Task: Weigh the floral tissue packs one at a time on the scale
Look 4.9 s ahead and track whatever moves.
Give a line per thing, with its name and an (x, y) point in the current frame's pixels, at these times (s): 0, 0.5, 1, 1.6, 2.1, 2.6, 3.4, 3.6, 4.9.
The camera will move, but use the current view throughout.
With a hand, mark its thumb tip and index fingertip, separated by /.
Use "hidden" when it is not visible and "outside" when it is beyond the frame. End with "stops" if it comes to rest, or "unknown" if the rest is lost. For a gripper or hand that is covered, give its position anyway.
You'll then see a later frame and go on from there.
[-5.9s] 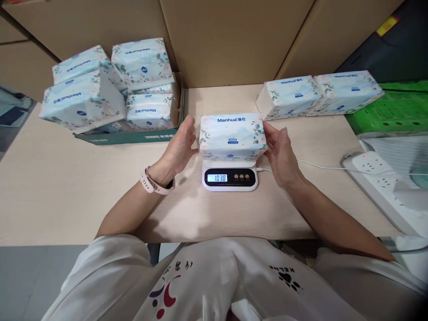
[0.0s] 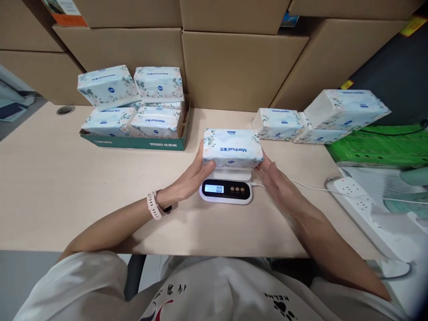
floral tissue pack: (231, 149) (232, 148) (232, 148) (232, 148) (232, 148) (232, 148) (232, 148) (232, 148) (293, 95)
left hand: (215, 163)/(219, 137) (181, 154)/(189, 146) (181, 156)/(192, 148) stops
right hand: (274, 159)/(250, 145) (293, 157)/(271, 148) (299, 155)/(271, 150) (298, 157)/(270, 150) (300, 159)/(272, 151) (300, 159)/(269, 152) (302, 161)/(265, 154) (299, 164)/(264, 153) (316, 89)/(317, 86)

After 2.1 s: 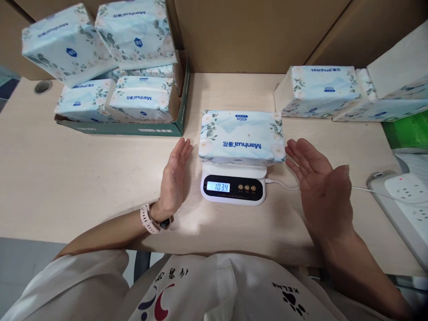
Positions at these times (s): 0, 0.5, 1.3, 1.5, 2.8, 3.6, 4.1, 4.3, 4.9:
floral tissue pack: (241, 137) (241, 137) (241, 137) (241, 137) (359, 36) (354, 51) stops
floral tissue pack: (144, 99) (144, 99) (144, 99) (144, 99) (144, 99) (145, 99) (122, 47) (194, 81) (241, 133)
right hand: (351, 161)/(301, 142) (352, 163)/(296, 144) (356, 167)/(291, 149) (350, 171)/(289, 147) (424, 15)/(418, 10) (127, 48)/(145, 69) unknown

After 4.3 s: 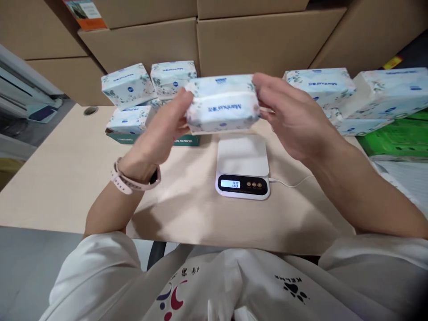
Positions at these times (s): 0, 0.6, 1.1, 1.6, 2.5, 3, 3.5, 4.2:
floral tissue pack: (223, 103) (248, 140) stops
left hand: (196, 86)/(210, 90) (202, 143)/(204, 125) (194, 157)/(208, 137) (196, 155)/(210, 139) (195, 154)/(210, 139) (196, 154)/(210, 139) (196, 155)/(205, 137) (196, 154)/(200, 134)

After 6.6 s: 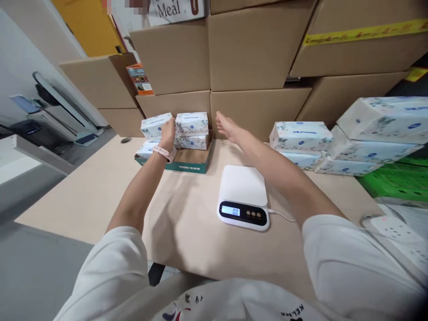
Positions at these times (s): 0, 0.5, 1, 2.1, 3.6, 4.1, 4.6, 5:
floral tissue pack: hidden (212, 124) (247, 174) stops

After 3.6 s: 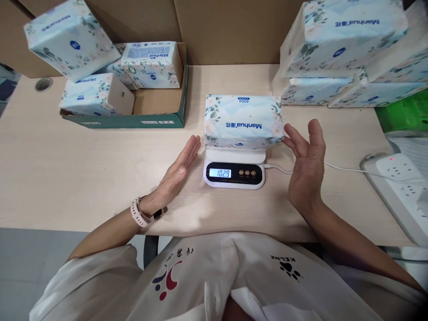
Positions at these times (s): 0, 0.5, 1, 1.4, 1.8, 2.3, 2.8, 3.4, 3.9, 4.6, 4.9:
floral tissue pack: (243, 121) (243, 121) (243, 121) (243, 121) (243, 121) (335, 108) (358, 125) stops
floral tissue pack: (71, 38) (71, 38) (71, 38) (71, 38) (71, 38) (71, 38) (71, 38) (71, 38) (61, 5) (243, 124) (245, 123)
left hand: (181, 165)/(197, 135) (184, 167)/(196, 133) (185, 166)/(195, 131) (169, 150)/(193, 124) (167, 136)/(190, 115) (330, 109)/(318, 71) (323, 76)/(304, 54) outside/(35, 48) outside (206, 132)/(205, 106) (182, 126)/(191, 108)
right hand: (305, 159)/(309, 122) (301, 162)/(309, 122) (297, 159)/(292, 124) (292, 157)/(281, 120) (292, 144)/(286, 112) (385, 110)/(371, 88) (406, 116)/outside (85, 20)/(108, 40) unknown

